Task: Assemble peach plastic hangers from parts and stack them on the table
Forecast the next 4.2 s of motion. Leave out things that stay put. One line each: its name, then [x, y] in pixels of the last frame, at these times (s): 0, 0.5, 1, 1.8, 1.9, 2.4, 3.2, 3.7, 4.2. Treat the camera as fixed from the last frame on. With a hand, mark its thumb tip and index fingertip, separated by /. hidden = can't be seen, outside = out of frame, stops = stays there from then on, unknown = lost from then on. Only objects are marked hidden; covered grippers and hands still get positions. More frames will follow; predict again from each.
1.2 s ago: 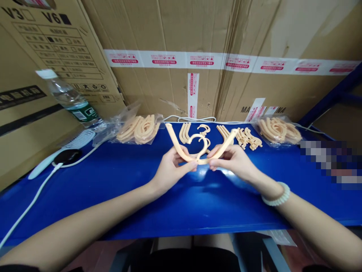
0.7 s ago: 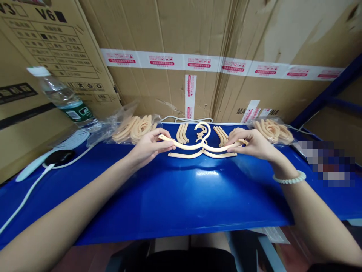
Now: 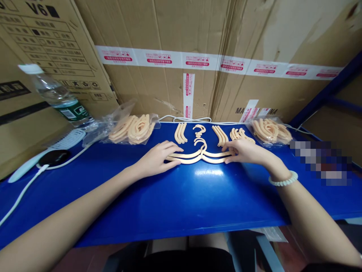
left hand: [180, 161]/[183, 154] [180, 157]/[181, 155] [173, 147]/[172, 148] [168, 140]/[166, 144] [169, 141]/[166, 146] [169, 142]/[172, 143] [165, 146]/[168, 153] [168, 144]/[174, 145] [170, 140]/[170, 142]
right hand: [225, 161]/[223, 154] [223, 158]/[225, 155] [227, 145]/[226, 146] [229, 135]/[233, 140] [230, 135]/[233, 139] [230, 137]/[230, 140] [234, 142]/[230, 145] [232, 140]/[232, 143] [248, 123]/[250, 136]

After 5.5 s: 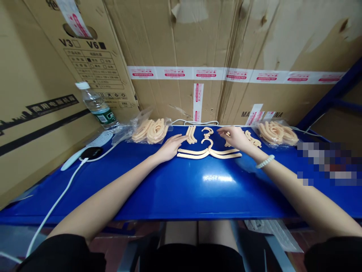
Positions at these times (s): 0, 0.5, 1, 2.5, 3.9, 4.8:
peach hanger arm: [187, 135] [187, 135] [178, 134] [191, 161] [193, 151] [189, 149]
peach hanger hook: [208, 128] [207, 129] [223, 127] [212, 146] [210, 147] [202, 143]
left hand: [178, 145]/[190, 138] [179, 145]/[191, 139] [182, 141]/[185, 143] [206, 164]/[200, 163] [209, 166]/[202, 162] [208, 163]/[202, 159]
right hand: [222, 134]/[216, 132] [209, 135]/[206, 134] [228, 124]/[225, 123] [209, 159]/[209, 159] [208, 157]/[206, 159] [234, 130]/[232, 130]

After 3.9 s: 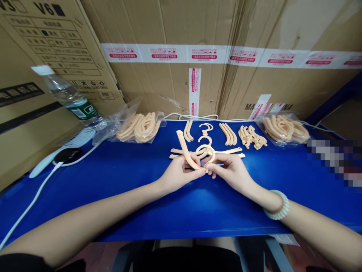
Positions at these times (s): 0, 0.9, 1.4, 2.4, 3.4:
peach hanger arm: [187, 154] [183, 152] [183, 155] [188, 154] [172, 139]
peach hanger hook: [208, 151] [198, 145] [193, 155] [197, 160] [198, 126]
peach hanger arm: [226, 134] [226, 132] [222, 133] [219, 150] [220, 150]
left hand: [207, 173]/[198, 167] [205, 168]/[199, 163] [205, 169]/[201, 166] [205, 175]/[202, 167] [180, 141]/[177, 139]
right hand: [205, 163]/[203, 163] [238, 127]/[235, 127] [220, 152]/[220, 138] [209, 168]/[210, 162] [230, 152]/[230, 149]

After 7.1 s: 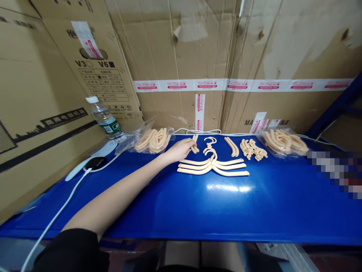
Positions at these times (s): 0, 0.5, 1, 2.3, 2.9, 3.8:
peach hanger arm: [192, 145] [192, 146] [191, 145] [187, 159] [187, 173] [190, 176]
peach hanger hook: [209, 146] [209, 146] [209, 146] [215, 144] [220, 157] [216, 159]
left hand: [189, 149]/[196, 148] [190, 150]/[194, 151] [193, 149]/[196, 152] [203, 166]/[196, 165] [204, 174]/[198, 177] [205, 177]/[200, 183]

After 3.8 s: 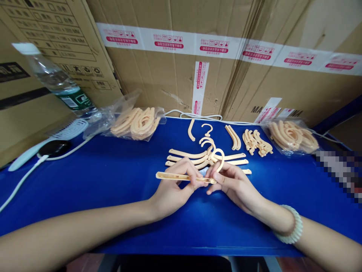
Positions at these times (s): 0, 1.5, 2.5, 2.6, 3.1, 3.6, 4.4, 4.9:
peach hanger arm: [182, 178] [185, 160] [178, 158] [178, 158] [183, 160] [186, 161] [180, 153] [187, 168]
peach hanger hook: [219, 158] [214, 154] [201, 148] [201, 150] [200, 164] [200, 168] [208, 142] [211, 147]
peach hanger arm: [232, 137] [232, 137] [223, 136] [221, 144] [229, 154] [229, 158] [241, 159] [228, 173]
left hand: [202, 179]/[194, 187] [210, 179]/[198, 171] [205, 171]/[190, 161] [205, 172]/[191, 162] [209, 179]/[193, 163] [208, 183]/[198, 169] [203, 167]/[189, 157] [178, 164]/[174, 159]
right hand: [212, 174]/[211, 177] [226, 154]/[217, 150] [247, 138]/[239, 140] [239, 145]/[235, 144] [214, 175]/[215, 163] [213, 183]/[215, 172] [222, 170]/[227, 165] [239, 177]/[243, 173]

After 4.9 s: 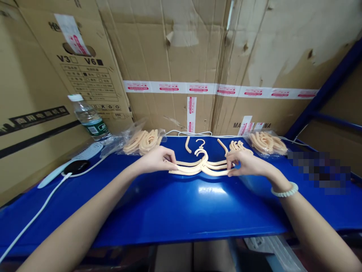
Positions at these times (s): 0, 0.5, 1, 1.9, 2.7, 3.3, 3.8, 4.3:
peach hanger arm: [186, 169] [183, 182] [183, 182] [183, 182] [183, 182] [183, 182] [183, 182] hidden
peach hanger arm: [218, 173] [220, 180] [220, 180] [220, 180] [220, 180] [220, 180] [220, 180] hidden
peach hanger arm: [187, 145] [187, 145] [187, 145] [187, 145] [187, 145] [187, 144] [187, 147] [176, 165]
peach hanger hook: [201, 142] [201, 142] [201, 142] [201, 142] [201, 141] [201, 137] [210, 146] [212, 154]
left hand: [178, 168]/[175, 165] [182, 166]/[177, 163] [179, 162]/[175, 159] [174, 153]/[176, 152] [182, 151]/[189, 147] [188, 147]/[190, 149] [195, 164]/[189, 155] [198, 172]/[187, 170]
right hand: [226, 175]/[229, 172] [308, 145]/[301, 141] [306, 155]/[304, 150] [240, 137]/[241, 139] [206, 144]/[196, 143] [205, 139]/[203, 139] [215, 147]/[215, 147] [205, 170]/[205, 166]

